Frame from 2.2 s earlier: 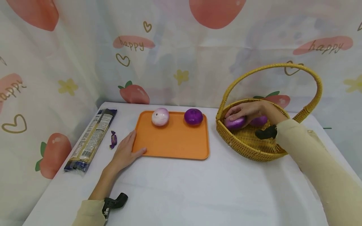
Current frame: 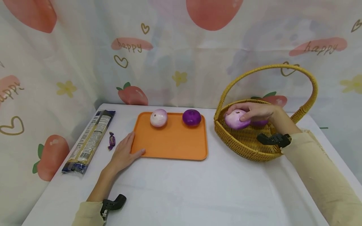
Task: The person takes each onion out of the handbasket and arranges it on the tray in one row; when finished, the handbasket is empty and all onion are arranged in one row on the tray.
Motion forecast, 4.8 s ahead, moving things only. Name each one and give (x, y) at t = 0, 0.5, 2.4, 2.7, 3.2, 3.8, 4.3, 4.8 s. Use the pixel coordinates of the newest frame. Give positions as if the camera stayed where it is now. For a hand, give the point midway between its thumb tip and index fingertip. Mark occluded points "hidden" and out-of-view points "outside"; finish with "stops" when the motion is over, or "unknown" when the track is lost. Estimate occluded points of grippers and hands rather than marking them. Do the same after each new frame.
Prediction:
white and purple onion: (238, 119) (237, 121) (219, 127) (217, 127) (203, 131) (194, 130) (189, 132) (182, 135)
right hand: (240, 118) (238, 119) (221, 124) (217, 125) (205, 128) (195, 126) (190, 128) (182, 133)

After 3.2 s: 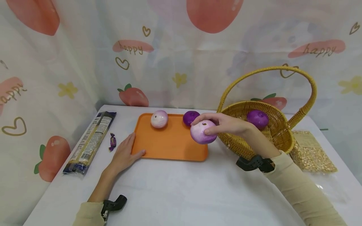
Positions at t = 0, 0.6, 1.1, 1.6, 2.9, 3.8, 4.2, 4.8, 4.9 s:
white and purple onion: (204, 132) (195, 131) (190, 132) (182, 136) (170, 136) (165, 140) (164, 139) (162, 139) (161, 140)
right hand: (205, 129) (196, 127) (190, 129) (182, 134) (171, 132) (167, 136) (165, 135) (162, 136) (162, 137)

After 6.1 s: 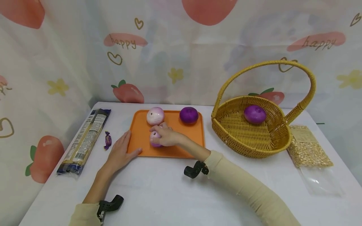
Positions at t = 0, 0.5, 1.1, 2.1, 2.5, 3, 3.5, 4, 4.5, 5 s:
right hand: (157, 136) (157, 136) (157, 136) (157, 137) (157, 137) (157, 138) (168, 139) (188, 142) (213, 138) (230, 130)

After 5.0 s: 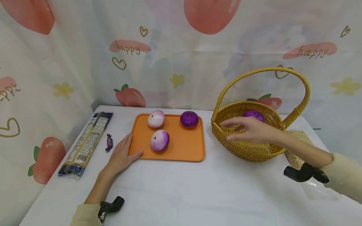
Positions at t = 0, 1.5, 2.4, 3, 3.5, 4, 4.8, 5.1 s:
right hand: (230, 132) (255, 105) (252, 105) (248, 107) (250, 102) (252, 104) (245, 114) (244, 115)

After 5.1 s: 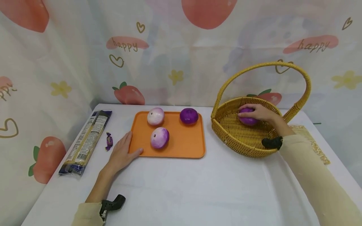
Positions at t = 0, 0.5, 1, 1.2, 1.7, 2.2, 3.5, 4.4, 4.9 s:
dark purple onion: (248, 116) (248, 117) (247, 116) (247, 117) (249, 107) (253, 114) (215, 138) (198, 139) (194, 141)
right hand: (244, 112) (243, 113) (242, 115) (243, 115) (246, 103) (249, 105) (211, 134) (200, 134) (194, 135)

